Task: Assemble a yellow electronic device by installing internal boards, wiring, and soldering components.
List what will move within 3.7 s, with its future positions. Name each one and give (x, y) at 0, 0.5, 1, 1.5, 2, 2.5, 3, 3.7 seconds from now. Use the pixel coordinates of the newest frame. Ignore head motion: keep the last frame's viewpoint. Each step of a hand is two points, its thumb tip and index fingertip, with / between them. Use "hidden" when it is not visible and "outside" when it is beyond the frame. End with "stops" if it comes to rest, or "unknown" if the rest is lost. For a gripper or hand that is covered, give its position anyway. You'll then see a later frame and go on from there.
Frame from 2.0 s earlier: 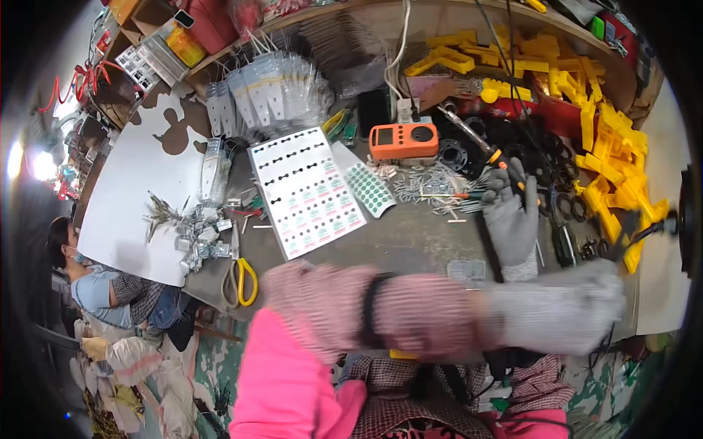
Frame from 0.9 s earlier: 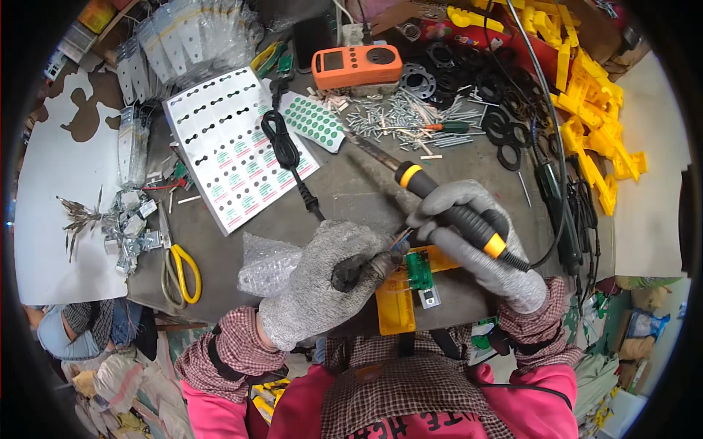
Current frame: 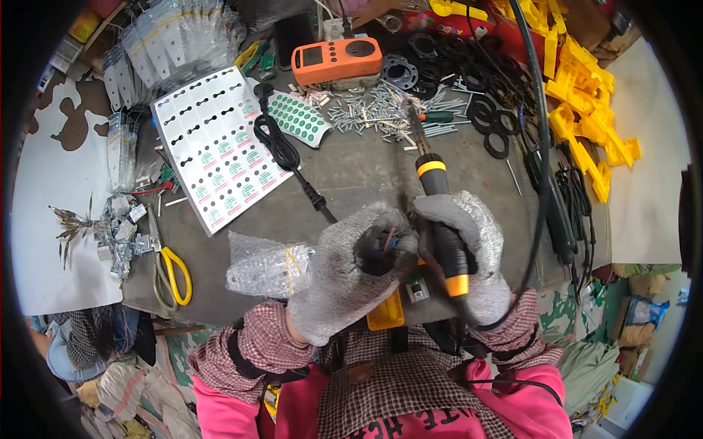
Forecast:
black and yellow soldering iron: (437, 198) (449, 200) (522, 193) (500, 209) (498, 195) (497, 189) stops
left hand: (407, 245)/(407, 225) (407, 238)/(408, 225) (391, 260)/(399, 238) (387, 264)/(389, 239) (395, 265)/(393, 241) stops
right hand: (417, 257)/(417, 207) (426, 237)/(436, 192) (548, 194)/(538, 181) (533, 194)/(511, 187) (522, 177)/(503, 175) (517, 174)/(504, 165) (509, 167)/(496, 162) (516, 162)/(497, 164)

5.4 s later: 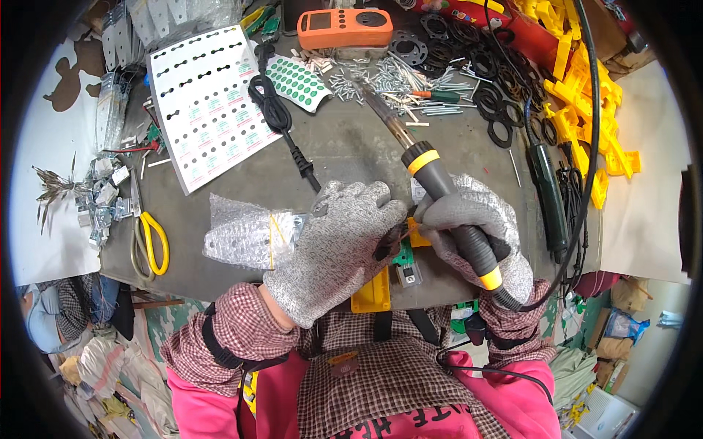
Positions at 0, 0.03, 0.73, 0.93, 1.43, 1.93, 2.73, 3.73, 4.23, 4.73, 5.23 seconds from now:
black and yellow soldering iron: (437, 187) (437, 187) (438, 179) (447, 176) (462, 192) (453, 197) (508, 214) (498, 213) stops
left hand: (393, 242)/(393, 220) (393, 241)/(393, 220) (391, 244)/(397, 215) (397, 241)/(397, 204) (400, 225)/(405, 210) (396, 230)/(400, 211) (387, 242)/(399, 225) (396, 242)/(403, 226) stops
right hand: (425, 239)/(424, 215) (424, 240)/(420, 219) (425, 247)/(414, 209) (427, 233)/(424, 198) (436, 220)/(457, 189) (424, 235)/(434, 205) (533, 207)/(517, 196) (530, 204)/(505, 195) stops

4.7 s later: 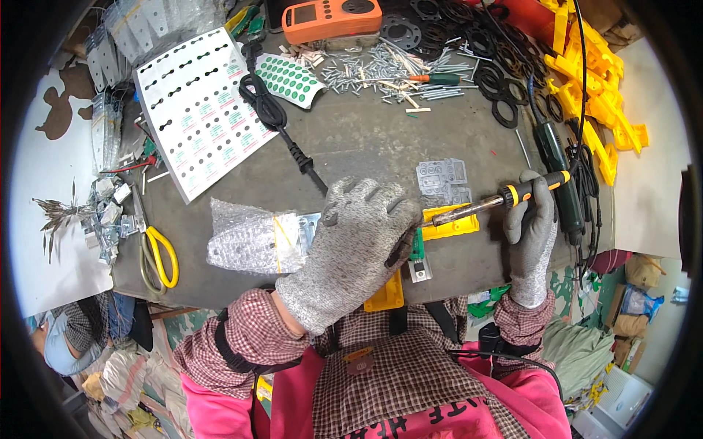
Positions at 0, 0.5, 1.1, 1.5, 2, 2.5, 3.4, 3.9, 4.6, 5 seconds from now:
black and yellow soldering iron: (515, 194) (512, 193) (515, 196) (520, 198) (575, 161) (433, 6) (419, 3) stops
yellow device with bubble-wrapped blade: (387, 278) (387, 278) (387, 278) (387, 278) (387, 278) (387, 278) (380, 256) (374, 261) (367, 257) (367, 258)
green circuit board: (417, 250) (417, 250) (417, 250) (417, 250) (417, 250) (417, 250) (413, 231) (398, 241) (373, 249) (374, 252)
black power cord: (269, 111) (269, 111) (269, 111) (269, 112) (271, 108) (287, 102) (267, 112) stops
left hand: (408, 237)/(413, 216) (407, 240)/(407, 217) (407, 234)/(413, 216) (405, 238)/(408, 217) (406, 237)/(410, 218) (416, 244)/(416, 223) (388, 280)/(389, 202) (367, 248)/(387, 184) (367, 292)/(391, 212) (375, 297)/(393, 217)
right hand: (541, 181)/(520, 177) (542, 179)/(519, 176) (542, 183)/(521, 177) (548, 185)/(525, 179) (589, 171)/(572, 149) (420, 19)/outside (434, 283)/(419, 266) (423, 291)/(415, 280) (390, 297)/(376, 263) (391, 298)/(381, 268)

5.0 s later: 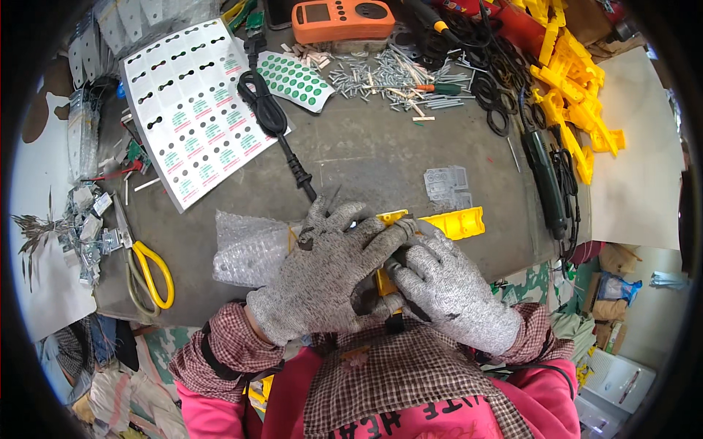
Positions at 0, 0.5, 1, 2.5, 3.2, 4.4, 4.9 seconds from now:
yellow device with bubble-wrapped blade: (390, 263) (407, 257) (401, 256) (398, 261) (399, 257) (390, 256) (401, 245)
black power cord: (269, 115) (269, 115) (269, 115) (269, 115) (269, 115) (269, 115) (345, 70)
dark green electric screwdriver: (545, 182) (549, 165) (535, 84) (563, 253) (539, 289) (555, 192) (555, 192)
left hand: (394, 300)/(409, 223) (407, 290)/(415, 220) (408, 293)/(407, 233) (399, 249)/(412, 209) (411, 290)/(409, 217) (387, 282)/(401, 243) (334, 263)/(342, 232)
right hand: (402, 299)/(392, 271) (546, 185)/(565, 164) (515, 76)/(517, 43) (594, 279)/(606, 164) (495, 340)/(516, 266) (409, 104)/(398, 75) (254, 48)/(261, 32)

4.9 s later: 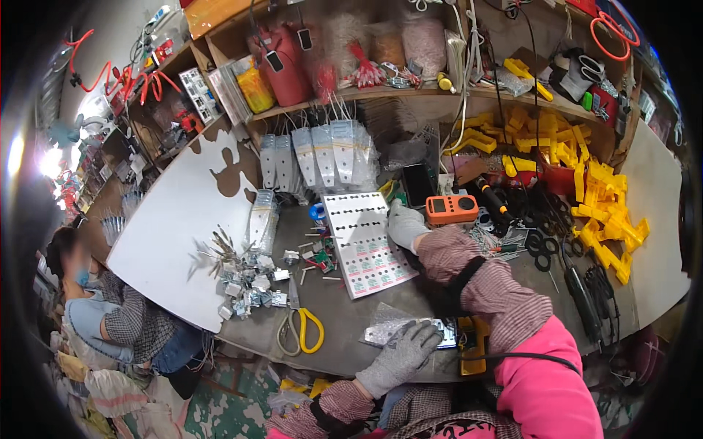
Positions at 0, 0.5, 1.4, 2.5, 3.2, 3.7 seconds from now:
yellow device with bubble-wrapped blade: (470, 338) (458, 308) stops
black power cord: (447, 242) (491, 218) (485, 209) stops
large white label sheet: (368, 241) (368, 241) (380, 236) (389, 299) (403, 288) (401, 267)
small white printed label: hidden hidden hidden hidden (432, 269) (482, 302)
left hand: (428, 354)/(437, 333) (399, 274)/(386, 247) (335, 227)/(335, 221) (351, 287)/(352, 283) (385, 277)/(409, 272) (339, 237)/(321, 214)
right hand: (392, 218)/(396, 207) (473, 187)/(466, 187) (423, 222)/(428, 210) (432, 302)/(424, 282) (444, 280)/(430, 261) (491, 294)/(492, 291)

